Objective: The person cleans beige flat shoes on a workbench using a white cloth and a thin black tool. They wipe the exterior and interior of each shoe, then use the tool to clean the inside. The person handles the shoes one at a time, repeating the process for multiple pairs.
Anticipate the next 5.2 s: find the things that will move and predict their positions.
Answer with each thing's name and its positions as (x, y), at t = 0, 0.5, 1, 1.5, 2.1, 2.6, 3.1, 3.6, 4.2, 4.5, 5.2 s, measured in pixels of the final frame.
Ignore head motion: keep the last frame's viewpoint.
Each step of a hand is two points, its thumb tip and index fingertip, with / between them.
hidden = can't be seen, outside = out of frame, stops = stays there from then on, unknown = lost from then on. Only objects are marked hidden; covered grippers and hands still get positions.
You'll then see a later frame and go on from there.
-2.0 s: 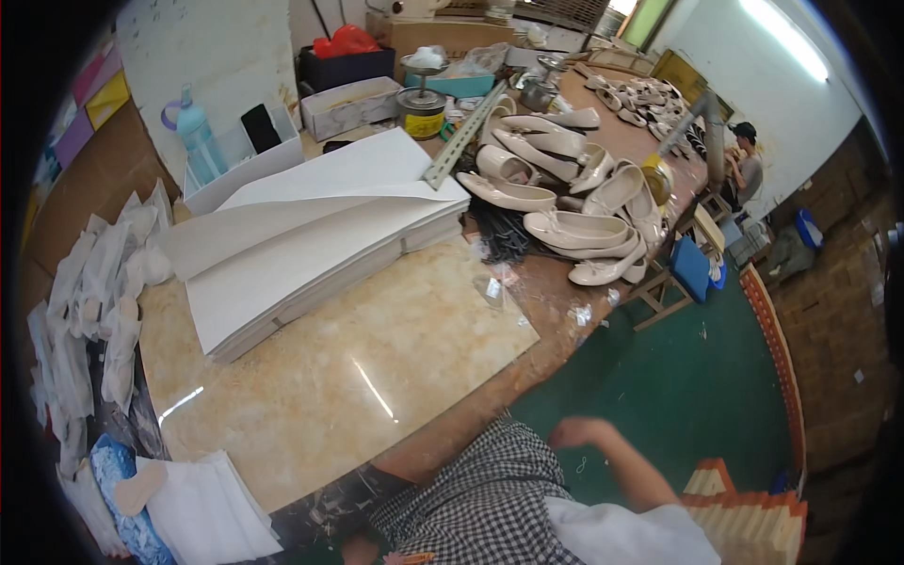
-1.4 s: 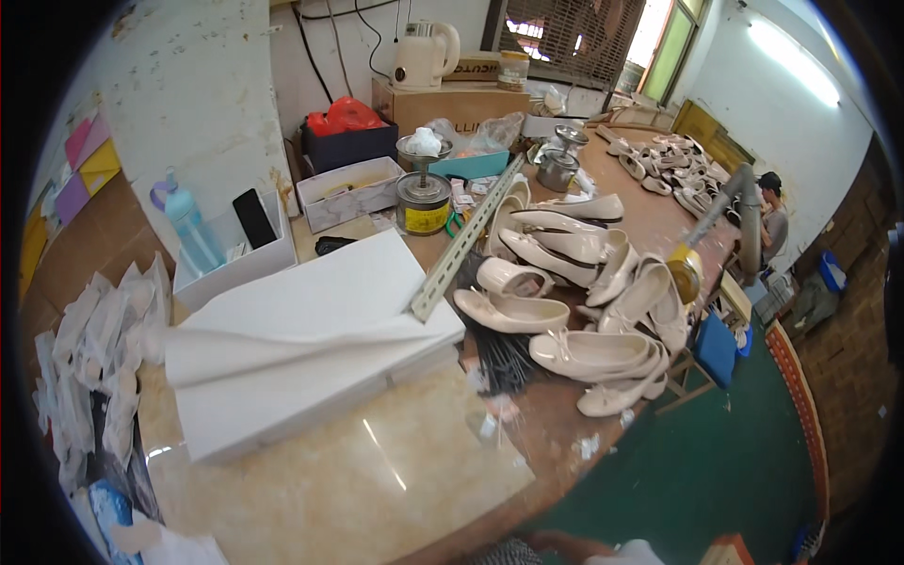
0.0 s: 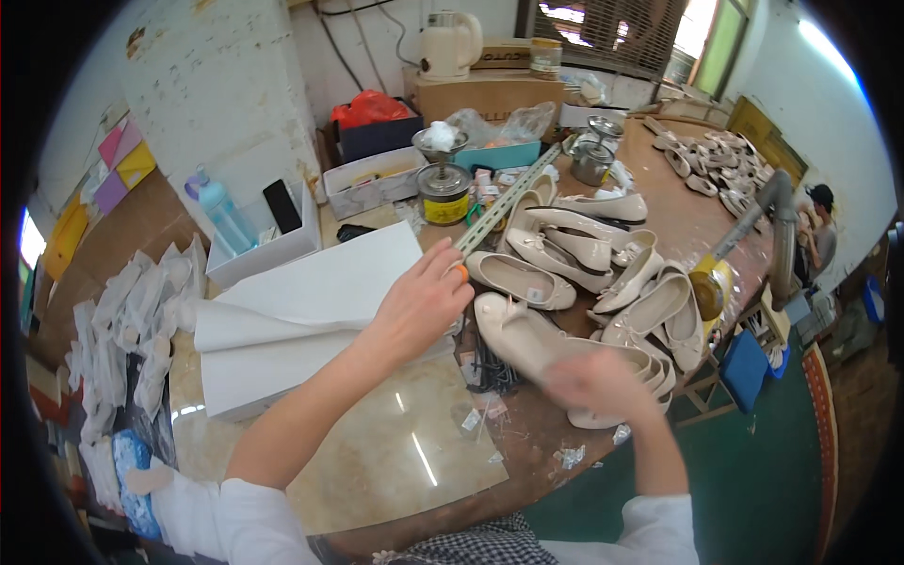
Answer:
beige flat shoe with bow: (525, 343) (323, 447) (323, 447) (323, 447) (323, 447) (323, 447) (323, 447) (323, 447) (323, 447) (323, 447) (369, 445)
beige flat shoe with bow: (520, 280) (532, 280) (302, 461) (319, 461) stops
beige flat shoe with bow: (551, 256) (560, 250) (455, 407) (402, 436) (405, 422) (416, 421) (399, 417) (390, 430) stops
white tissue paper sheet: (304, 318) (304, 318) (304, 318) (303, 317) (452, 501) (426, 424) (412, 409) stops
white tissue paper sheet: hidden hidden hidden hidden (311, 320) (311, 320) (311, 320) (311, 320) (429, 501) (389, 447) (379, 428)
left hand: (465, 291)/(473, 283) (501, 285)/(500, 283) (357, 508)/(346, 491) (301, 295)/(291, 271) (418, 508)/(402, 493) (483, 497)/(451, 466) (447, 466)/(426, 436) (348, 342)/(338, 306) (384, 479)/(379, 465) (359, 446)/(367, 433) (444, 506)/(433, 504)
right hand: (553, 388)/(549, 375) (596, 282)/(593, 274) (500, 451)/(488, 443) (442, 480)/(431, 453) (434, 503)/(418, 459) (431, 435)/(420, 413) (426, 410)/(423, 376) (436, 424)/(455, 374) (411, 463)/(398, 434) (377, 452)/(369, 421) (381, 427)/(373, 394)

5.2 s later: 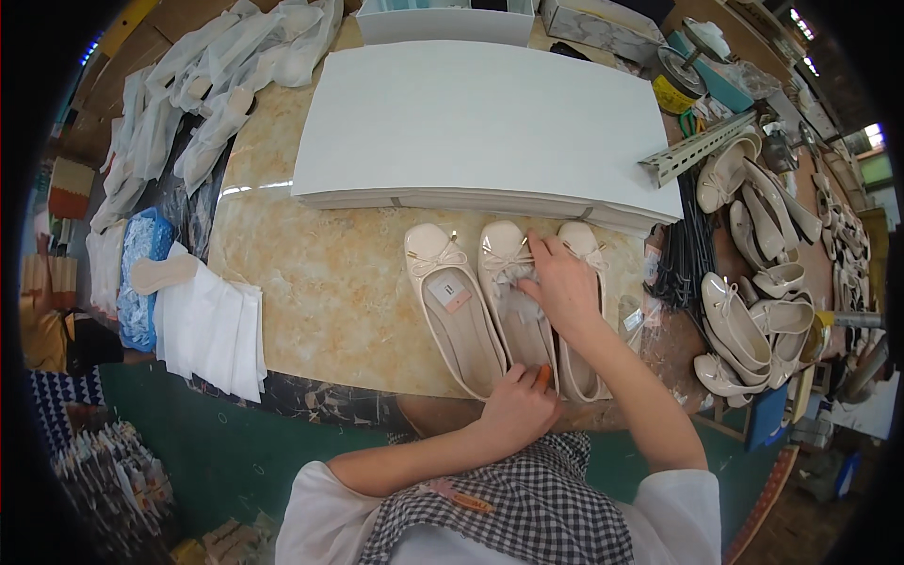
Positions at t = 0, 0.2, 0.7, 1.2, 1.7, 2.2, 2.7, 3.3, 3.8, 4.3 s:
beige flat shoe with bow: (453, 308) (453, 308) (453, 308) (453, 308) (452, 296) (452, 279) (495, 282) (453, 261) (451, 292) (337, 309)
white tissue paper sheet: (483, 124) (483, 124) (471, 117) (475, 326) (451, 284) (460, 272) (498, 248) (456, 224) (454, 250) hidden
thin black plastic stick: hidden hidden hidden hidden hidden hidden (687, 238) (538, 304) (477, 270) (333, 317)
left hand: (551, 402)/(538, 395) (539, 400)/(524, 393) (490, 121)/(481, 95) (468, 313)/(464, 287) (526, 388)/(499, 349) (498, 383)/(475, 338) (447, 336)/(508, 310) (409, 305)/(434, 256) (435, 364)/(442, 283) (395, 330)/(363, 295)
right hand: (520, 283)/(530, 240) (510, 274)/(521, 233) (576, 329)/(585, 284) (518, 344)/(528, 275) (463, 297)/(444, 270) (460, 262)/(465, 211) (666, 236)/(679, 240) (568, 352)/(562, 310) (487, 300)/(488, 260) (679, 251)/(685, 248)

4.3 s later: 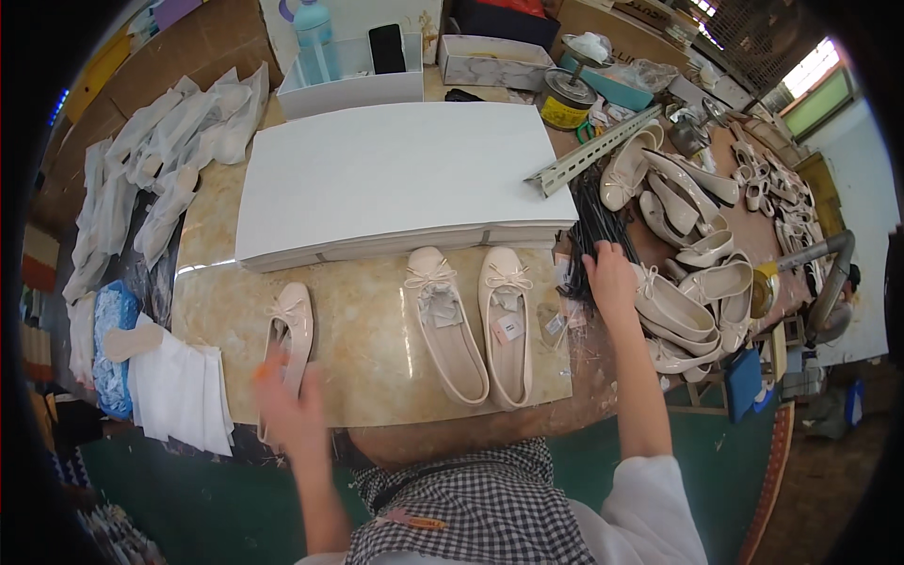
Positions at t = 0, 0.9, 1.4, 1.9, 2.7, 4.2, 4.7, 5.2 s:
beige flat shoe with bow: (445, 325) (381, 324) (382, 335) (175, 250) stops
beige flat shoe with bow: (506, 325) (506, 325) (506, 325) (500, 329) (391, 325) hidden (220, 272) (220, 272)
beige flat shoe with bow: (682, 184) (682, 184) (682, 184) (682, 184) (682, 184) (698, 168) (362, 402) (387, 347)
beige flat shoe with bow: (671, 203) (671, 203) (671, 203) (671, 203) (671, 203) (695, 190) (407, 347) (429, 317)
beige flat shoe with bow: (674, 305) (674, 305) (674, 305) (674, 305) (674, 305) (674, 305) (665, 301) (490, 322)
white tissue paper sheet: (506, 299) (506, 299) (506, 299) (501, 300) (381, 288) hidden hidden hidden
white tissue paper sheet: (439, 307) (377, 306) (380, 312) (337, 325) (337, 325) hidden hidden hidden
thin black plastic stick: (599, 243) (402, 317) (388, 339) (332, 358) (332, 358) hidden hidden hidden
thin black plastic stick: hidden hidden hidden (612, 261) (417, 304) hidden hidden (213, 256)
left hand: (334, 374)/(303, 347) (376, 354)/(377, 328) (378, 365)/(374, 348) (479, 342)/(465, 308) (380, 365)/(396, 330) (235, 246)/(222, 200) (364, 403)/(331, 348) (362, 313)/(318, 272)
right hand: (587, 254)/(594, 250) (429, 359)/(422, 328) (417, 384)/(404, 352) (614, 260)/(622, 261) (433, 346)/(429, 315) (717, 185)/(719, 188) (680, 331)/(681, 330) (486, 357)/(480, 339)

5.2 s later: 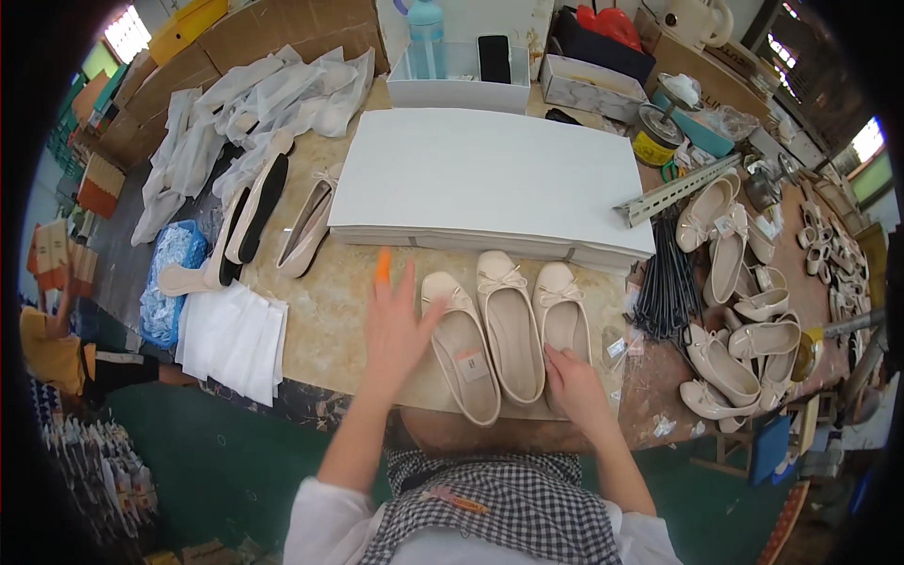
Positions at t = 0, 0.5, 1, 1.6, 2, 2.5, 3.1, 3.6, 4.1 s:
beige flat shoe with bow: (564, 332) (569, 319) (569, 319) (557, 329) (546, 340) stops
white tissue paper sheet: (490, 175) (495, 185) (533, 401) (554, 321) stops
small white and pink hang tag: hidden hidden hidden hidden hidden hidden (622, 304) (634, 310) (575, 374)
left hand: (445, 300)/(411, 253) (528, 229)/(522, 221) (554, 353)/(555, 328) (558, 424)/(557, 410) (532, 433)/(529, 420) (604, 373)/(599, 361) (615, 295)/(619, 280) (627, 326)/(622, 308) (582, 341)/(598, 325)
right hand: (550, 365)/(547, 348) (609, 356)/(625, 320) (534, 428)/(550, 366) (548, 327)/(555, 291) (647, 358)/(652, 352) (649, 400)/(653, 402) (678, 394)/(678, 375) (671, 390)/(673, 380) (654, 391)/(653, 385)

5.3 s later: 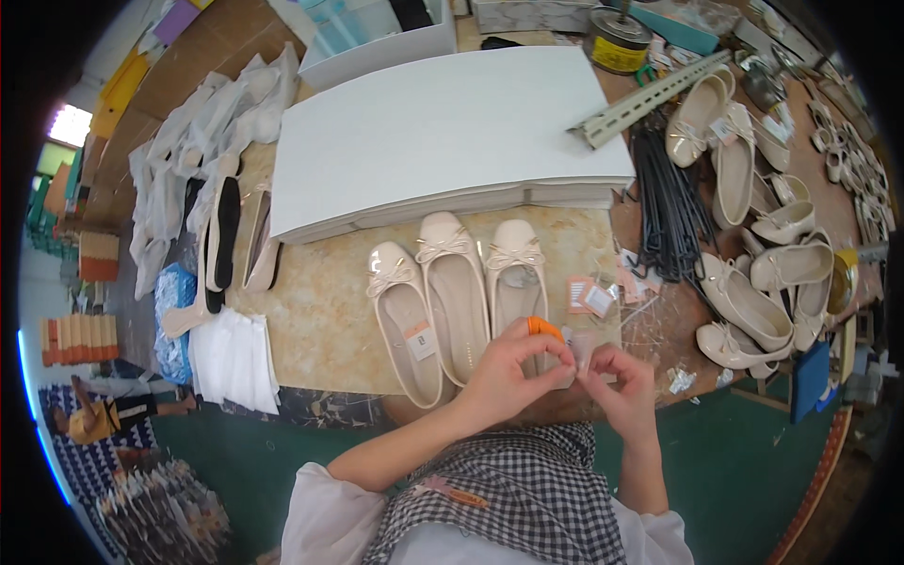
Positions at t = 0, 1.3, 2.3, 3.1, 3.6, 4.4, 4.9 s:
beige flat shoe with bow: (404, 323) (393, 309) (389, 317) stops
white tissue paper sheet: (445, 131) (445, 131) (445, 131) (445, 131) (445, 131) (424, 137) (476, 359)
small white and pink hang tag: (576, 349) hidden hidden (463, 338) (454, 341) hidden hidden
left hand: (565, 374)/(568, 356) (436, 338)/(436, 324) (429, 323)/(429, 329) (436, 320)/(443, 311) (438, 326)/(443, 318) (417, 139)/(409, 112) (437, 343)/(433, 314)
right hand: (582, 376)/(582, 366) (463, 304)/(455, 302) (465, 330)/(465, 319) (459, 321)/(460, 318) (458, 319)/(461, 314) (513, 344)/(506, 306) (487, 333)/(493, 270)

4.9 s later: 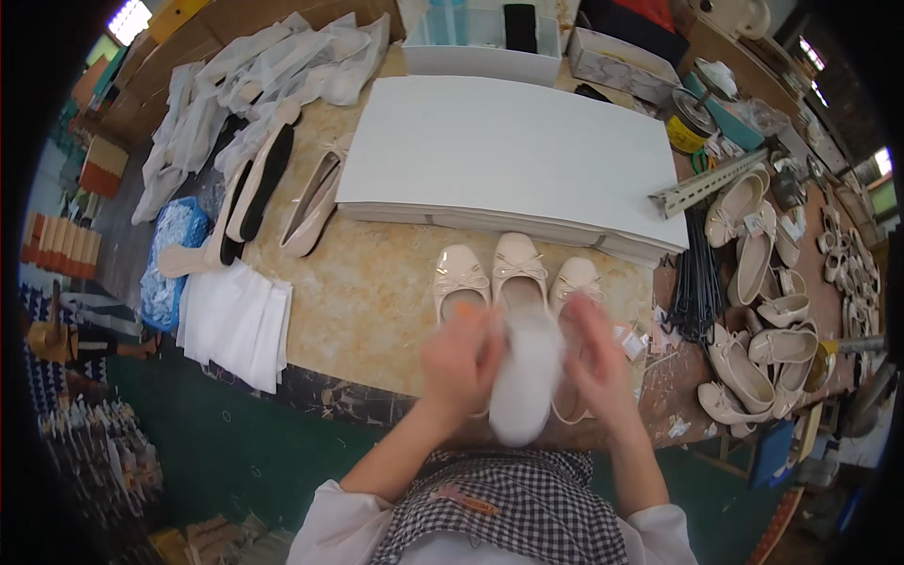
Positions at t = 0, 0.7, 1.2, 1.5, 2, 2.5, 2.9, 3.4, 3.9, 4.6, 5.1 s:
beige flat shoe with bow: (462, 304) (462, 304) (462, 304) (462, 304) (462, 304) (462, 304) (431, 339) (446, 316) (451, 322) (466, 287) (447, 282)
white tissue paper sheet: (525, 379) (522, 293) (518, 285) stops
white tissue paper sheet: (508, 153) (508, 153) (505, 151) (508, 150) (548, 348) (483, 363) (530, 289) (454, 303) (452, 312) (466, 263) (450, 268)
thin black plastic stick: hidden hidden hidden hidden hidden hidden hidden hidden hidden (711, 292) (473, 272)
left hand: (511, 357)/(518, 328) (556, 406)/(539, 398) (521, 149)/(510, 115) (533, 166)/(530, 131) (589, 466)/(585, 456) (450, 316)/(473, 299) (480, 415)/(445, 366) (506, 401)/(491, 372) (432, 366)/(405, 313) (423, 305)/(482, 299) (402, 315)/(437, 283)
right hand: (554, 356)/(572, 301) (521, 298)/(527, 257) (591, 340)/(601, 303) (618, 330)/(646, 284) (630, 339)/(590, 316) (479, 383)/(483, 320) (553, 267)/(538, 248) (453, 323)/(444, 294) (462, 296)/(476, 228) (704, 298)/(714, 293) (496, 320)/(490, 298)

